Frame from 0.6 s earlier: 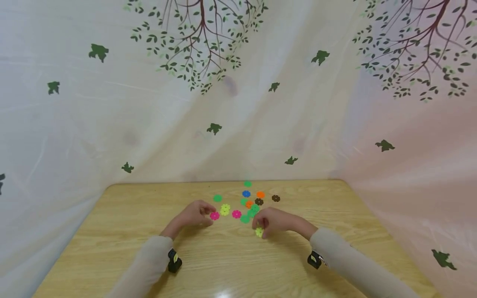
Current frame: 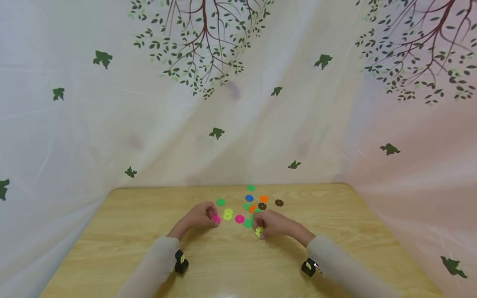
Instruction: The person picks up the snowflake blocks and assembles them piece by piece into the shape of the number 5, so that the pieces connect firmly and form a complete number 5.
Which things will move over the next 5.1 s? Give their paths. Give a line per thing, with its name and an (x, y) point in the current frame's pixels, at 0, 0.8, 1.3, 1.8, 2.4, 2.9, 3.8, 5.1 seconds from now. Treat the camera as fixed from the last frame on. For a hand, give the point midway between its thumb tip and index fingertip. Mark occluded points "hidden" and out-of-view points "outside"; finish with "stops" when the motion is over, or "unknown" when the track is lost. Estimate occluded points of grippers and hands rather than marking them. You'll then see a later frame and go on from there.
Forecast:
pink snowflake block: (216, 219) (220, 199) (224, 194) (227, 196) stops
yellow snowflake block: (259, 233) (248, 203) (242, 192) (239, 193) (237, 195) stops
left hand: (217, 220) (221, 199) (225, 193) (228, 193) stops
right hand: (258, 233) (248, 201) (242, 190) (240, 191) (238, 193) (238, 195) stops

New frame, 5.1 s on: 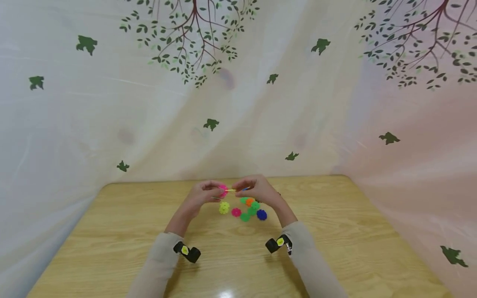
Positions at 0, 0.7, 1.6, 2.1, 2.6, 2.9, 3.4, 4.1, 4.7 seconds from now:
dark blue snowflake block: (261, 214) (261, 214) (260, 213) (259, 207) (240, 179) (239, 181) (239, 183) (234, 182) (233, 183)
right hand: (235, 191) (250, 201) (260, 216) (257, 206) (242, 179) (242, 179) (242, 181) (236, 180) (234, 181)

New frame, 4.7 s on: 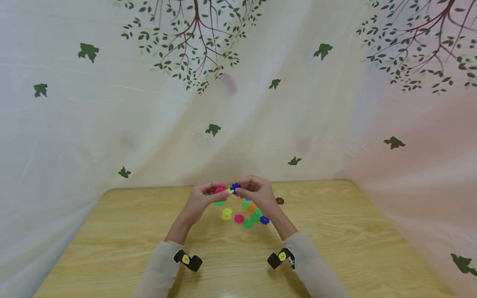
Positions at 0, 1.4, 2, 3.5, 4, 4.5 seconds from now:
pink snowflake block: (220, 191) (210, 192) (211, 191) (208, 194) stops
yellow snowflake block: (230, 191) (221, 194) (221, 193) (216, 196) stops
dark blue snowflake block: (236, 189) (228, 192) (227, 191) (224, 193) stops
dark blue snowflake block: (265, 220) (265, 221) (250, 193) (233, 192) (233, 192) (229, 193)
right hand: (237, 187) (267, 221) (251, 192) (232, 192) stops

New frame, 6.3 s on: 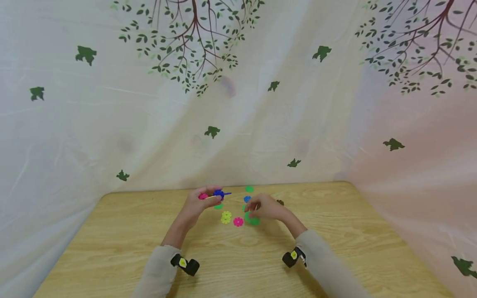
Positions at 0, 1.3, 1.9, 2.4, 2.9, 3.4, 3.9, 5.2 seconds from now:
pink snowflake block: (203, 196) (202, 196) (204, 197) (202, 196) (203, 196) (203, 196) (208, 199) (207, 214)
green snowflake block: (247, 214) (234, 191) (233, 191) (234, 191) (232, 194) (232, 194) (235, 191) (224, 185)
right hand: (248, 214) (235, 189) (235, 189) (235, 189) (235, 193) (235, 193) (238, 188) (235, 192)

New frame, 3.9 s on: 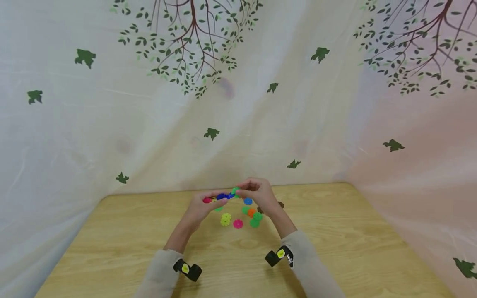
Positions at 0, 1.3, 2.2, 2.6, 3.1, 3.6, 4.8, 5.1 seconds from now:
pink snowflake block: (207, 200) (206, 215) (199, 208) (199, 207) (202, 209) (204, 211) stops
yellow snowflake block: (214, 199) hidden (203, 201) (204, 199) (206, 200) stops
dark blue snowflake block: (221, 196) (215, 202) (208, 195) (209, 194) stops
dark blue snowflake block: (230, 196) (219, 192) (213, 187) stops
green snowflake block: (234, 192) (223, 187) (216, 181) (216, 179) stops
pink snowflake block: (238, 224) (238, 224) (238, 224) (236, 222) (238, 221) (230, 205) (216, 210) (214, 209)
left hand: (229, 197) (221, 188) (212, 182) stops
right hand: (237, 189) (234, 193) (236, 220) (235, 222) (238, 220) (232, 205) (217, 210) (216, 209)

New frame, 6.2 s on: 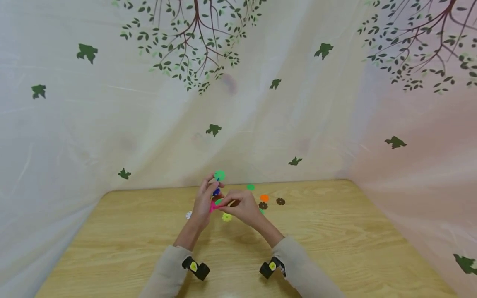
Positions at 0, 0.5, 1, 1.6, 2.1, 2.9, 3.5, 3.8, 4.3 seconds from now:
green snowflake block: hidden hidden hidden hidden (258, 212) (259, 214) (257, 213) (249, 203) (229, 198)
right hand: (219, 207) (220, 208) (225, 207) (253, 209) (257, 211) (260, 216) (259, 211) (250, 202) (230, 197)

